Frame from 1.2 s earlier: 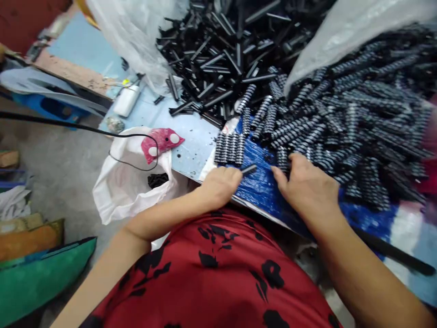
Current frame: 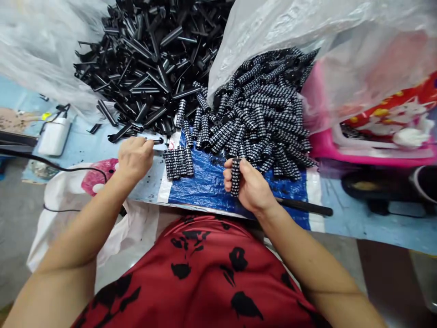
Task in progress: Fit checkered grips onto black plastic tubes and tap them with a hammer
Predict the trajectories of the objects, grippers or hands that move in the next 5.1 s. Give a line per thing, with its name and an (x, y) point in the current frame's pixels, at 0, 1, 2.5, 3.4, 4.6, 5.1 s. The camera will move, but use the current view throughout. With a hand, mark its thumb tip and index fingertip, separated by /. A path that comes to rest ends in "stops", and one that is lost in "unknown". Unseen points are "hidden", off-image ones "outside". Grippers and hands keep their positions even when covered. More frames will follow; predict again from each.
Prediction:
small hammer with black handle: (283, 201) (283, 201) (283, 201) (283, 201) (270, 215) (254, 201)
checkered grip: (235, 177) (220, 188) hidden (212, 200) (213, 186) (165, 187)
black plastic tube: (152, 142) (212, 180) (207, 184) (208, 196) (216, 183) (165, 190)
left hand: (152, 150)/(151, 152) (230, 191)/(221, 185) (210, 187)/(214, 188) (216, 192)/(216, 188) (218, 192)/(209, 187) (145, 211)/(136, 201)
right hand: (240, 159)/(225, 165) (214, 212)/(230, 163) (206, 198)/(206, 185) (206, 217)/(216, 184) (246, 208)/(243, 199) (197, 182)/(193, 161)

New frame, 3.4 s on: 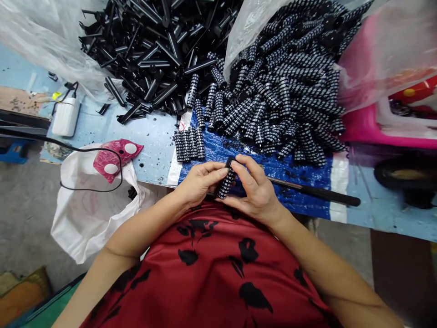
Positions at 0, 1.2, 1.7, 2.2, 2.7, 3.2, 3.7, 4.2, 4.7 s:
small hammer with black handle: (304, 190) (292, 199) (276, 183) stops
checkered grip: (226, 181) (226, 170) (176, 168) (153, 187) hidden hidden hidden hidden hidden
black plastic tube: (222, 178) (229, 166) (176, 171) (154, 190) hidden hidden hidden hidden hidden
checkered grip: (200, 143) (200, 143) (200, 143) (205, 147) (228, 156) (227, 156) (224, 158) (217, 173) (223, 175)
black plastic tube: hidden hidden hidden hidden hidden (120, 102) (210, 159) (207, 161) (220, 169)
left hand: (233, 171)/(230, 169) (232, 176)/(222, 169) (156, 191)/(147, 180) (149, 191)/(144, 182) (135, 142)/(130, 136) (128, 118)/(119, 108) (228, 166)/(219, 159) (207, 153)/(211, 169) (229, 165)/(229, 161)
right hand: (219, 199)/(234, 162) (263, 192)/(260, 181) (210, 164)/(206, 140) (205, 167)/(196, 129) (224, 131)/(210, 141) (227, 130)/(214, 143) (231, 139)/(215, 142) (209, 194)/(222, 149) (215, 191)/(228, 155)

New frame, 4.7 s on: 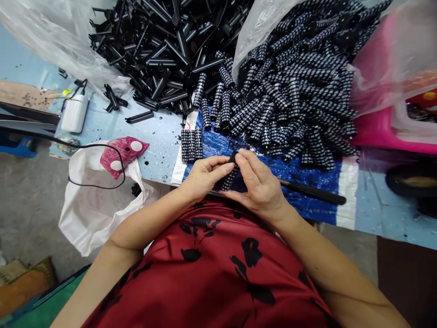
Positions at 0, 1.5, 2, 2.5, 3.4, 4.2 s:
small hammer with black handle: (290, 186) (267, 177) (271, 177) (276, 178) stops
checkered grip: (230, 176) (115, 199) hidden hidden hidden hidden
black plastic tube: (227, 169) (118, 194) hidden hidden hidden hidden
checkered grip: (199, 145) (199, 145) (206, 145) (239, 160) (245, 166) (233, 178)
black plastic tube: (139, 117) (139, 117) (139, 120) (157, 133) (206, 158) (229, 165)
left hand: (237, 166)/(236, 162) (122, 203)/(114, 201) (138, 125)/(140, 118) (167, 135)/(155, 144) (212, 144)/(211, 142) (236, 152)/(232, 170)
right hand: (221, 192)/(238, 156) (222, 179)/(227, 149) (205, 168)/(201, 125) (243, 139)/(222, 143) (258, 142)/(236, 152) (221, 197)/(247, 158)

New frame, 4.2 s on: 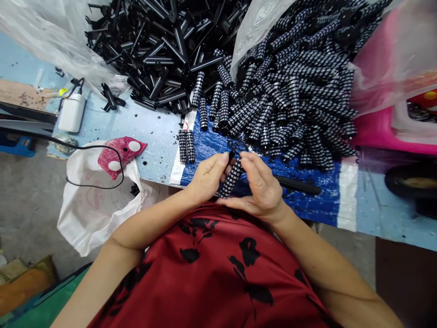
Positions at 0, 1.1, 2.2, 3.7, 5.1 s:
checkered grip: (231, 179) (218, 168) hidden hidden hidden
checkered grip: (190, 147) (190, 147) (196, 146) (242, 162) (230, 174)
black plastic tube: hidden hidden hidden (221, 152) (227, 167)
left hand: (233, 153)/(230, 170) (227, 171)/(220, 164) (152, 198)/(151, 189) (226, 159)/(223, 154) (236, 164)/(233, 164)
right hand: (219, 198)/(244, 159) (272, 178)/(269, 168) (197, 167)/(190, 124) (248, 137)/(233, 150) (219, 200)/(244, 152)

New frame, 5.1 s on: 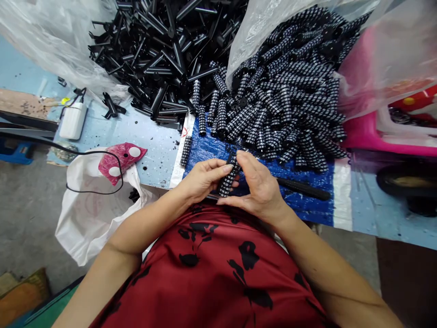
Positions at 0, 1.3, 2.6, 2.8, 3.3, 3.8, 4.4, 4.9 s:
small hammer with black handle: (281, 182) (275, 183) (269, 173) (269, 173) (269, 173) (269, 173) (269, 173) (261, 172)
checkered grip: (229, 178) (198, 180) hidden hidden hidden hidden hidden hidden
black plastic tube: (226, 170) (201, 176) hidden hidden hidden hidden hidden hidden
checkered grip: (186, 151) (186, 151) (239, 164) (239, 165) (243, 157) (229, 166) (221, 177) (201, 165)
black plastic tube: hidden hidden (185, 161) (184, 153) (225, 159) (222, 159) (220, 166) (203, 160)
left hand: (234, 168)/(232, 168) (202, 185)/(193, 180) (185, 165)/(189, 165) (185, 158)/(179, 161) (247, 168)/(234, 157) (226, 154)/(226, 169) (227, 167)/(223, 166) (205, 171)/(198, 165)
right hand: (219, 204)/(241, 156) (270, 180)/(273, 175) (247, 138)/(227, 149) (240, 142)/(226, 155) (255, 135)/(232, 145) (220, 190)/(243, 143) (212, 194)/(229, 152) (249, 169)/(245, 161)

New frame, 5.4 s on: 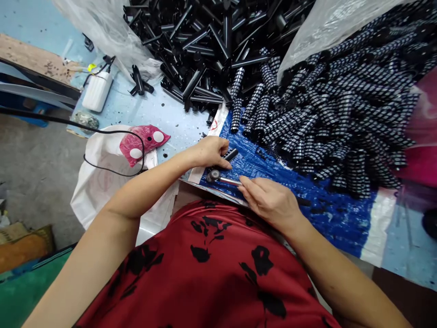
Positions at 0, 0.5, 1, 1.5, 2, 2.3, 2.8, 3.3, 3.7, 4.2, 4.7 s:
small hammer with black handle: (256, 190) (295, 177) (298, 186) stops
checkered grip: (227, 159) (206, 169) hidden hidden hidden hidden hidden hidden hidden hidden hidden
black plastic tube: (229, 156) (208, 166) hidden hidden hidden hidden hidden hidden hidden hidden hidden
checkered grip: hidden hidden hidden (268, 181) (277, 186) (292, 188) (311, 198) (283, 170) (267, 185) (257, 177) (226, 158)
black plastic tube: hidden hidden (205, 95) (211, 94) (202, 105) (195, 110) (238, 163) (263, 171) (268, 171) (258, 169) (231, 154)
left hand: (228, 168)/(221, 155) (201, 174)/(199, 169) (198, 110)/(199, 102) (208, 102)/(209, 102) (196, 110)/(196, 114) (189, 112)/(192, 109) (253, 141)/(246, 150) (288, 187)/(272, 179) (277, 161)/(265, 174) (268, 170)/(258, 166) (231, 164)/(227, 155)
right hand: (242, 188)/(242, 178) (279, 174)/(283, 163) (249, 116)/(264, 98) (275, 185)/(274, 181) (278, 190)/(281, 185) (288, 195)/(285, 185) (356, 168)/(298, 169) (278, 203)/(317, 142) (245, 202)/(300, 169) (240, 200)/(286, 156) (288, 175)/(285, 165)

